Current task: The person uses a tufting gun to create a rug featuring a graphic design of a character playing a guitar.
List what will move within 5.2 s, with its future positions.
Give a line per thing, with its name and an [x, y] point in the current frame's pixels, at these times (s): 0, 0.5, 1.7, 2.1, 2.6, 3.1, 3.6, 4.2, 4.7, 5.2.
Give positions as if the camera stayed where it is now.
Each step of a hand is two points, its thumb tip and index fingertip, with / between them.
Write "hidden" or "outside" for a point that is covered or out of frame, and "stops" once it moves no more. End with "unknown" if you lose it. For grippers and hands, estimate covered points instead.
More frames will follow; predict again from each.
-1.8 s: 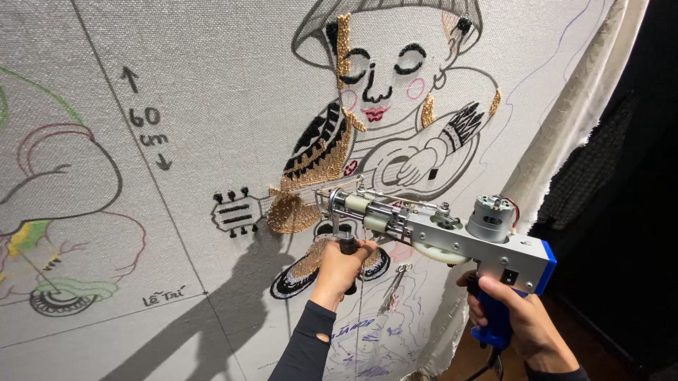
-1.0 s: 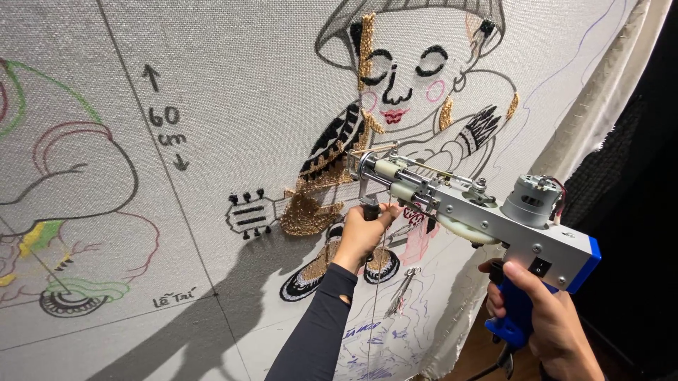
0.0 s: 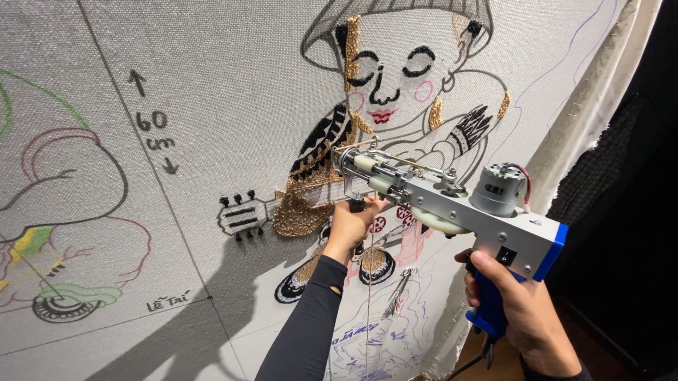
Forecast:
silver and blue tufting gun: [453, 212] [415, 218] [419, 218] [423, 219] [471, 237] [458, 236] [447, 230] [397, 230] [410, 224] [412, 219]
left hand: [382, 202]/[376, 209] [361, 197]/[357, 196] [361, 194]/[354, 200] [360, 196]/[354, 193] [392, 216]/[388, 216] [386, 221]/[380, 226] [381, 217]/[376, 223] [350, 204]/[348, 211] [353, 205]/[350, 203] [353, 202]/[351, 199]
right hand: [476, 254]/[464, 262] [419, 264]/[427, 272] [419, 263]/[419, 272] [427, 267]/[430, 277] [498, 288]/[478, 288] [486, 286]/[473, 287] [470, 280]/[451, 283] [405, 290]/[417, 274] [411, 277]/[414, 283] [416, 273]/[419, 283]

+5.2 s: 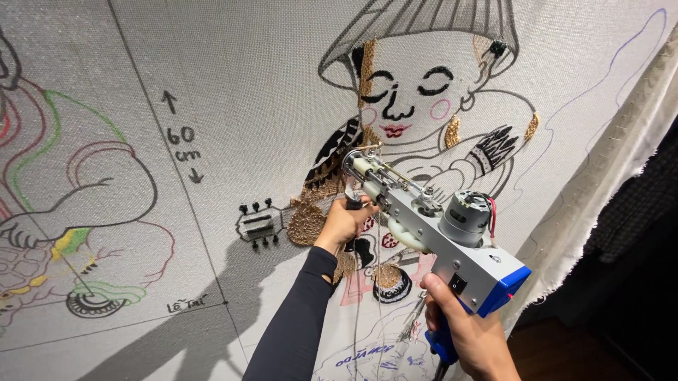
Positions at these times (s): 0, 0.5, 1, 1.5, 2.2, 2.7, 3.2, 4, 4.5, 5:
silver and blue tufting gun: [430, 228] [432, 229] [470, 244] [482, 245] [486, 246] [479, 244] [475, 245] [476, 238] stops
left hand: [374, 208]/[373, 205] [376, 206]/[372, 205] [398, 219]/[394, 224] [397, 220]/[396, 214] [341, 160]/[338, 164] [341, 156]/[336, 156] [337, 149]/[334, 153] [344, 162]/[339, 165] [343, 165]/[338, 168] [352, 174]/[348, 177]
right hand: [428, 280]/[432, 291] [431, 283]/[433, 294] [493, 294]/[466, 291] [509, 299]/[477, 295] [508, 301]/[478, 297] [502, 296]/[474, 295] [501, 299]/[471, 295] [499, 288]/[471, 291] stops

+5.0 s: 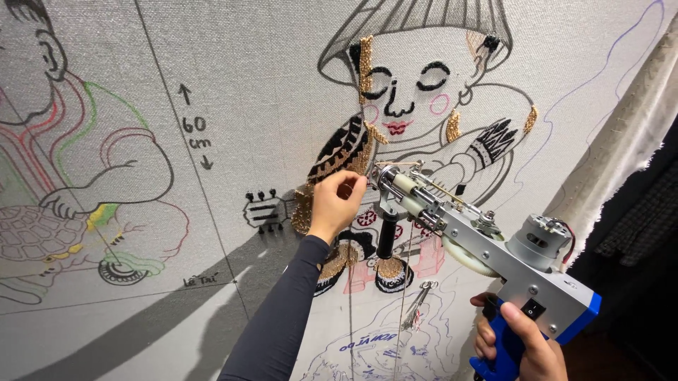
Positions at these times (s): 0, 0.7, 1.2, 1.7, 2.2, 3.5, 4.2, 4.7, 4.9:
silver and blue tufting gun: [483, 250] [477, 236] [475, 233] [439, 228] [435, 228] [498, 246] [476, 246] [448, 236] [440, 235]
left hand: [360, 179]/[357, 181] [406, 217]/[403, 215] [408, 214]/[398, 218] [390, 205]/[385, 205] [386, 204]/[375, 200] [418, 222]/[410, 225] [411, 229]/[403, 230] [395, 212]/[380, 214] [388, 211]/[377, 211]
right hand: [509, 307]/[477, 304] [499, 292]/[472, 292] [500, 286]/[478, 289] [440, 280]/[447, 286] [432, 281]/[436, 293] [519, 311]/[492, 303] [499, 301]/[481, 299] [449, 290]/[451, 293] [437, 288]/[441, 291]

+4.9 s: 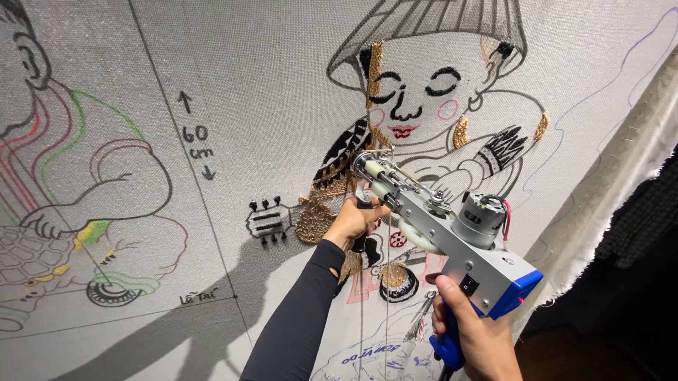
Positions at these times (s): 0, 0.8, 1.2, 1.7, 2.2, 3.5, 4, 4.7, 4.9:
silver and blue tufting gun: [441, 231] [438, 222] [436, 223] [425, 216] [423, 215] [448, 218] [512, 247] stops
left hand: [388, 209]/[377, 210] [384, 201]/[357, 196] [390, 201]/[379, 199] [383, 195]/[371, 193] [383, 195]/[379, 198] [391, 199]/[388, 196] [424, 221]/[423, 221] [359, 160]/[350, 157] [356, 159]/[351, 160]
right hand: [441, 282]/[444, 285] [436, 273]/[432, 280] [444, 279]/[455, 279] [433, 273]/[447, 268] [436, 274]/[445, 245] [452, 277]/[465, 258] [535, 308]/[511, 290] [536, 307]/[509, 296] [532, 309]/[507, 300]

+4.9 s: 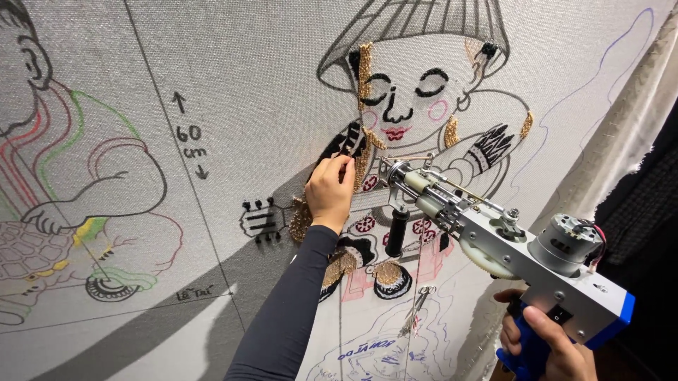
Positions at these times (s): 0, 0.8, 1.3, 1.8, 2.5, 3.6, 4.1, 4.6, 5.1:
left hand: [352, 161]/[347, 162] [350, 164]/[347, 166] [361, 162]/[352, 163] [356, 175]/[352, 176] [356, 182]/[352, 183] [355, 169]/[348, 168] [352, 178]/[348, 180] [356, 154]/[349, 154] [353, 148]/[349, 153]

